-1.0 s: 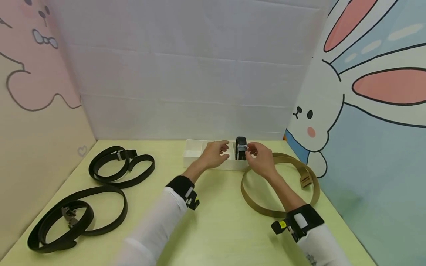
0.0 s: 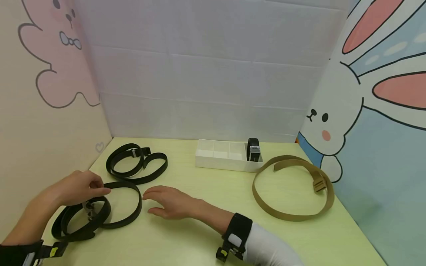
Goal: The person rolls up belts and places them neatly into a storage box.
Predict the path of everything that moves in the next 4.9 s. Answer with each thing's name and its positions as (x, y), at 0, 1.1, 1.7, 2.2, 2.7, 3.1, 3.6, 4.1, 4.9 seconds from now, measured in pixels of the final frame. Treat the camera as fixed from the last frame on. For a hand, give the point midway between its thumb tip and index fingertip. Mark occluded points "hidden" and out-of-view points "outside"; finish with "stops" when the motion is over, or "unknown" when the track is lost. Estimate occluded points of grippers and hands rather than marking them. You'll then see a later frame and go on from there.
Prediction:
black belt with gray metal clamp buckle: (97, 212) (182, 194) (203, 193) (203, 194) (203, 190) (203, 190) (200, 189) (201, 190) (205, 188)

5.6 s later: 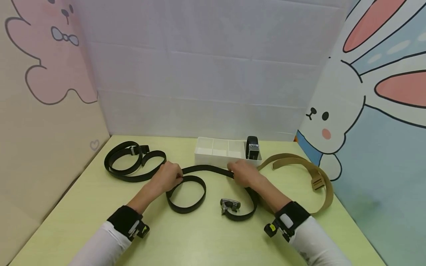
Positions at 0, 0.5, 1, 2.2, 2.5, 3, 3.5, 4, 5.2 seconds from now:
black belt with gray metal clamp buckle: (208, 188) (201, 200) (198, 202) (196, 204) (197, 204) (200, 205) (206, 205) (206, 207) (212, 212)
left hand: (181, 179) (181, 177) (181, 176) (196, 178) (197, 177) (194, 177) (187, 179) (193, 174) (203, 185)
right hand: (232, 172) (226, 191) (224, 213) (207, 173) (211, 174) (225, 177) (237, 180) (228, 186) (218, 178)

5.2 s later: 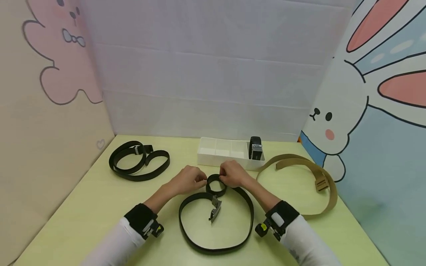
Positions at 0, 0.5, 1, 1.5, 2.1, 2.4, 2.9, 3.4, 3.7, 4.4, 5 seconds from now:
black belt with gray metal clamp buckle: (216, 211) (213, 213) (210, 211) (212, 216) (215, 202) (213, 200) (213, 199) (214, 201) (215, 201) (212, 198) (210, 201)
left hand: (206, 184) (187, 191) (190, 173) (215, 175) (186, 206) (182, 203) (193, 180) (202, 182) (192, 200) (189, 189) (199, 191)
right hand: (221, 177) (227, 182) (222, 194) (216, 199) (228, 183) (225, 186) (213, 195) (211, 195) (213, 192) (212, 197) (203, 191)

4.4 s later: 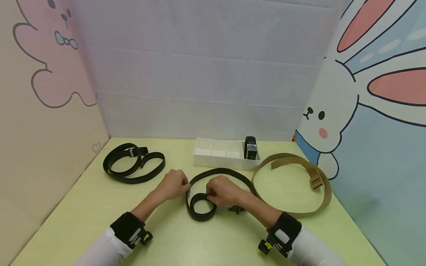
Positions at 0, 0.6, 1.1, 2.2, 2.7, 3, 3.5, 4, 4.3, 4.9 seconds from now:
black belt with gray metal clamp buckle: (208, 198) (206, 202) (208, 200) (206, 193) (203, 193) (205, 194) (201, 196) (201, 198) (201, 199) (201, 204)
left hand: (185, 190) (195, 192) (192, 194) (185, 181) (188, 180) (189, 181) (196, 185) (196, 188) (197, 189) (201, 188)
right hand: (208, 197) (199, 192) (208, 193) (224, 216) (212, 209) (229, 200) (209, 209) (217, 208) (221, 208) (208, 195)

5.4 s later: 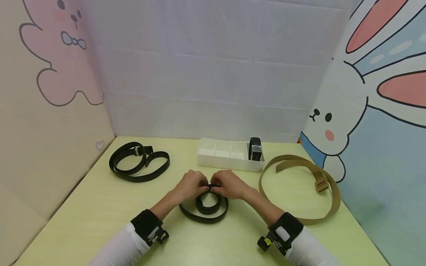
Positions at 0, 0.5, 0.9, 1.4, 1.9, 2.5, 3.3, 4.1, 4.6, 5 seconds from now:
black belt with gray metal clamp buckle: (206, 204) (206, 206) (204, 202) (205, 200) (208, 201) (207, 206) (207, 205) (207, 205) (204, 199) (202, 196)
left hand: (208, 188) (197, 184) (176, 197) (174, 198) (195, 184) (202, 191) (204, 189) (204, 194) (196, 190) (195, 187)
right hand: (209, 187) (213, 188) (220, 189) (220, 190) (214, 198) (212, 197) (214, 197) (213, 193) (225, 200) (221, 207)

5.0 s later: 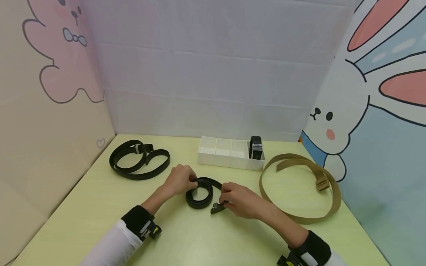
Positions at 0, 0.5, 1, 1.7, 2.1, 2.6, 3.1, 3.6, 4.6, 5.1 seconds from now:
black belt with gray metal clamp buckle: (202, 194) (201, 195) (201, 198) (201, 199) (201, 197) (203, 196) (206, 196) (206, 195) (227, 166) (236, 154)
left hand: (195, 185) (197, 185) (199, 186) (201, 184) (201, 181) (199, 210) (200, 208) (198, 207) (223, 166) (233, 154)
right hand: (222, 205) (201, 213) (212, 200) (212, 199) (213, 201) (212, 201) (212, 200) (217, 190) (228, 169) (238, 157)

